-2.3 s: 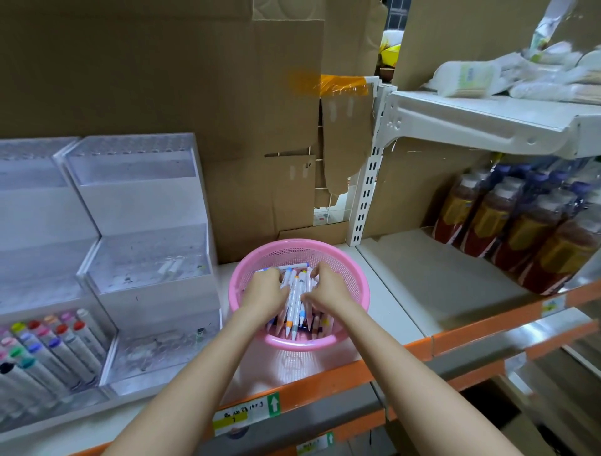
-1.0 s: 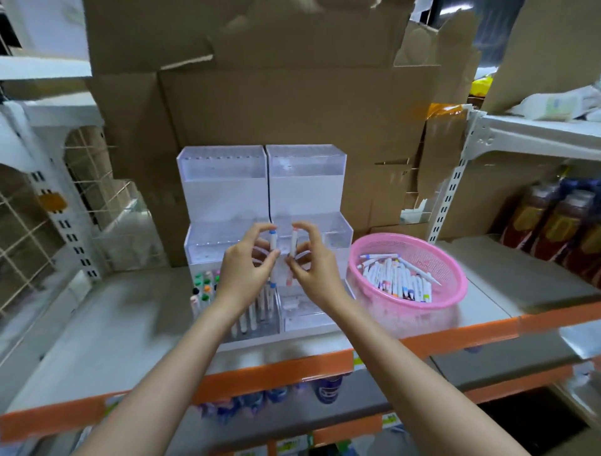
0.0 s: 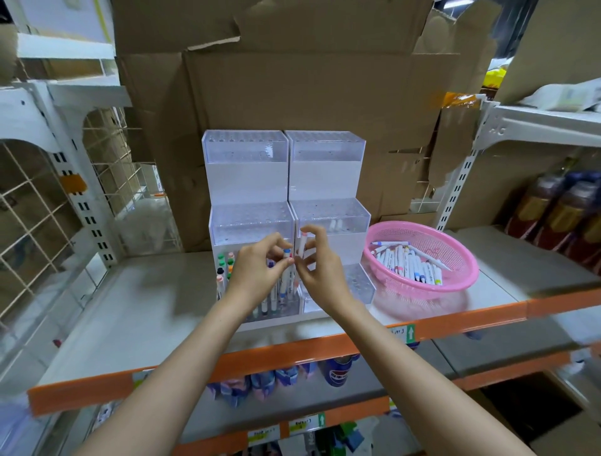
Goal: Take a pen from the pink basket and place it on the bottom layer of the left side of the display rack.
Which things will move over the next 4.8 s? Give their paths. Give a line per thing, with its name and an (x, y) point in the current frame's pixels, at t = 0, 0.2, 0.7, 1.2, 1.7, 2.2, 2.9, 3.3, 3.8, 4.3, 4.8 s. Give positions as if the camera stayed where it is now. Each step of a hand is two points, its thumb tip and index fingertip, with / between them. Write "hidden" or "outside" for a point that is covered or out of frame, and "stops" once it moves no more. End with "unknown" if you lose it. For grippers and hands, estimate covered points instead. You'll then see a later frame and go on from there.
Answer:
white marker with light blue cap: (285, 273) (284, 275) (284, 283) stops
white marker with dusty pink cap: (301, 248) (301, 251) (301, 251) (299, 252) (299, 252) (298, 254) (293, 280) (291, 287) stops
left hand: (293, 259)/(289, 252) (292, 259)/(287, 255) (290, 269)/(284, 266) (284, 285)/(280, 275) (277, 278)/(283, 273) (275, 283)/(281, 262) (274, 273)/(278, 261) (273, 273)/(277, 261) (274, 275)/(279, 260) (322, 271)/(319, 258) (417, 263)/(410, 254)
right hand: (295, 255)/(301, 230) (295, 257)/(300, 234) (295, 257)/(300, 233) (292, 258)/(297, 234) (292, 259)/(298, 234) (291, 261)/(297, 237) (290, 271)/(291, 268) (293, 271)/(293, 269) (288, 265)/(296, 266) (329, 265)/(337, 248) (419, 268)/(424, 253)

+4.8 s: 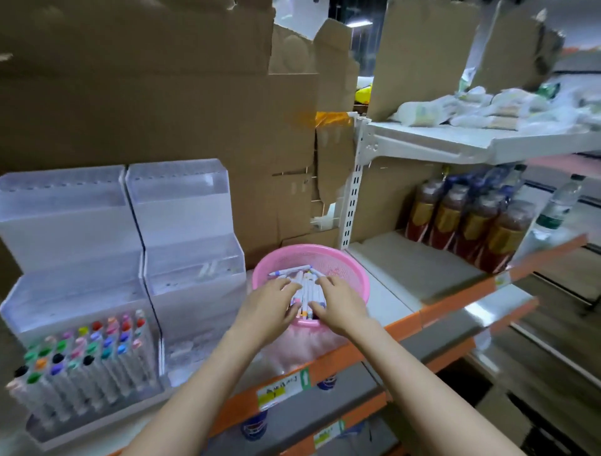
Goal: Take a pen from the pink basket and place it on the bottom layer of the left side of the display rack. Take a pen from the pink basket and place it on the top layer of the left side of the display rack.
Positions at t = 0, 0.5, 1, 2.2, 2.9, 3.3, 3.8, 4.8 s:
white marker with light gray cap: hidden hidden hidden hidden (292, 277) (295, 271) (210, 252) outside
white marker with dark gray cap: hidden hidden hidden hidden (324, 281) (314, 270) (221, 247) (11, 225)
left hand: (300, 300)/(299, 286) (287, 287)/(288, 288) (289, 288)/(290, 288) (303, 303)/(296, 293) (297, 282)/(293, 254) (295, 260)/(295, 244) (211, 235)/(207, 210) (4, 222)/outside
right hand: (310, 299)/(317, 280) (329, 289)/(326, 280) (325, 290)/(328, 294) (316, 293)/(326, 288) (325, 277)/(322, 263) (311, 266)/(303, 241) (218, 237)/(214, 208) (25, 214)/(22, 186)

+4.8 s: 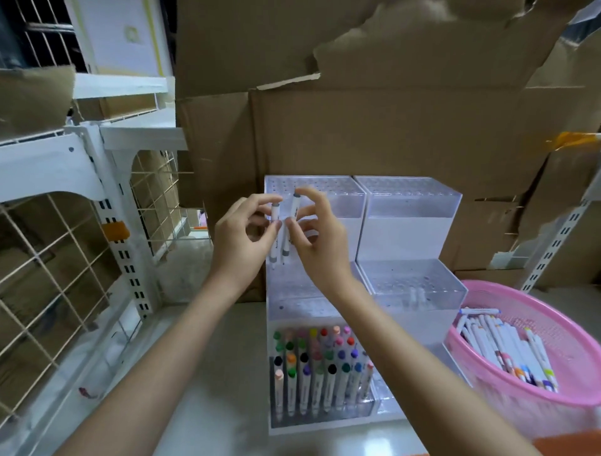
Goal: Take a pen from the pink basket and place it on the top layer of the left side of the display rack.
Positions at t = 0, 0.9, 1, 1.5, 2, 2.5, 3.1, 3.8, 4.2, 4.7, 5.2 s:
white marker with light gray cap: (274, 233) (274, 245) (275, 246) (273, 253) (274, 255) (276, 264) stops
white marker with dark gray cap: (290, 227) (291, 234) (292, 234) (291, 237) (289, 242) (283, 258) (285, 259) (290, 269) stops
left hand: (280, 222)/(283, 198) (279, 244)/(281, 229) (279, 245)/(280, 229) (279, 250)/(279, 236) (273, 253)/(277, 227) (276, 276)/(275, 227) (277, 279)/(275, 225) (435, 298)/(432, 260) (533, 341)/(524, 311) (496, 338)/(476, 326) (473, 331)/(477, 332)
right hand: (291, 217)/(296, 192) (291, 223)/(297, 201) (290, 223)/(296, 201) (288, 226)/(294, 204) (287, 229)/(291, 209) (287, 245)/(286, 226) (281, 240)/(289, 226) (439, 287)/(440, 258) (533, 329)/(535, 299) (511, 339)/(507, 320) (524, 345)/(518, 343)

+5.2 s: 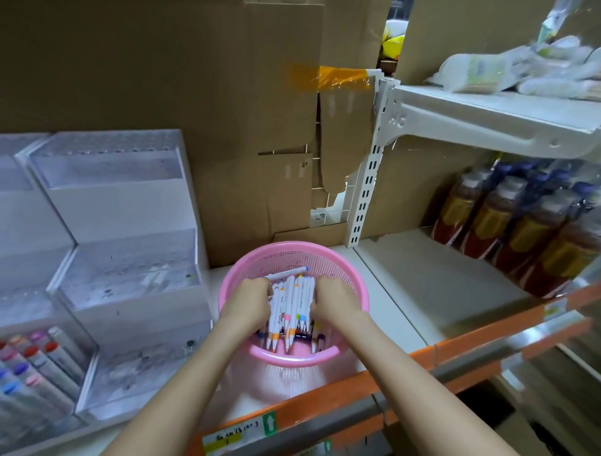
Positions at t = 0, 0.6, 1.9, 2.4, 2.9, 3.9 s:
white marker with brown cap: hidden (266, 290) outside outside outside outside
white marker with yellow cap: hidden (312, 289) outside outside outside outside
left hand: (262, 297)/(271, 296) (270, 299)/(271, 260) outside outside outside outside
right hand: (317, 302)/(314, 299) (312, 287)/(304, 256) outside outside outside outside

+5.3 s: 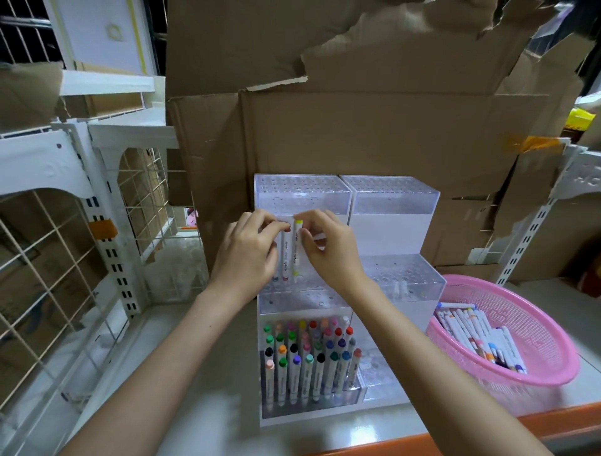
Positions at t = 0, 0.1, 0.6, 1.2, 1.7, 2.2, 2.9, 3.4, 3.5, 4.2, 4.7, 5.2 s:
white marker with bright pink cap: hidden hidden hidden hidden hidden hidden hidden hidden hidden (482, 302) (434, 251) (329, 231)
white marker with pale cap: hidden hidden hidden hidden hidden hidden hidden hidden hidden (505, 306) (449, 247) (346, 225)
left hand: (269, 245)/(283, 227) (271, 248)/(283, 226) (286, 276)/(283, 226) (385, 281)/(374, 239) (509, 329)/(495, 292) (485, 333)/(462, 316) (483, 335)/(466, 334) (479, 331)/(463, 330) (478, 332)/(461, 328) (486, 304)/(481, 280) (438, 239)/(444, 203) (335, 221)/(333, 191)
right hand: (304, 230)/(296, 219) (305, 224)/(296, 218) (292, 232)/(296, 219) (372, 275)/(374, 241) (501, 312)/(495, 279) (494, 335)/(490, 322) (502, 328)/(491, 329) (496, 332)/(490, 328) (496, 332)/(491, 329) (505, 310)/(494, 281) (447, 247)/(446, 215) (343, 228)/(345, 194)

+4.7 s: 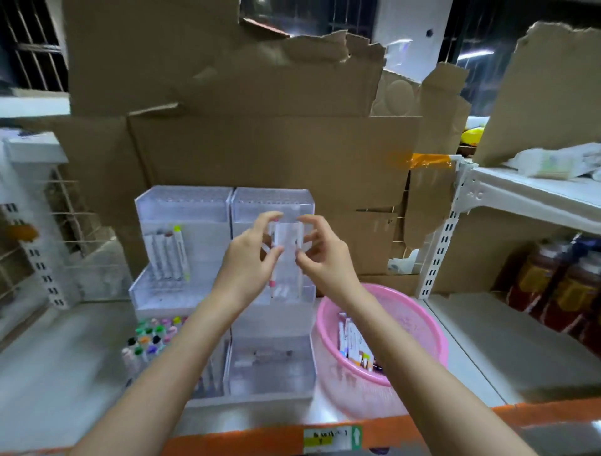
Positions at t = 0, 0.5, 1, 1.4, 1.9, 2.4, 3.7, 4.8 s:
white marker with bright pink cap: (275, 255) (172, 235) (170, 230) (175, 232) (180, 236) (181, 232) (188, 253) (186, 255)
white marker with pale cap: (299, 252) (206, 230) (199, 225) (199, 228) (201, 233) (200, 233) (200, 234) (198, 247)
left hand: (282, 244)/(284, 212) (183, 226)/(175, 200) (182, 218)/(177, 200) (187, 221)/(183, 202) (190, 227)/(187, 206) (191, 223)/(189, 203) (191, 251)/(189, 228) (183, 255)/(184, 230)
right hand: (297, 252)/(296, 223) (205, 233)/(205, 203) (200, 222)/(199, 197) (197, 224)/(200, 202) (199, 230)/(203, 206) (198, 229)/(203, 205) (197, 231)/(201, 208) (199, 239)/(199, 223)

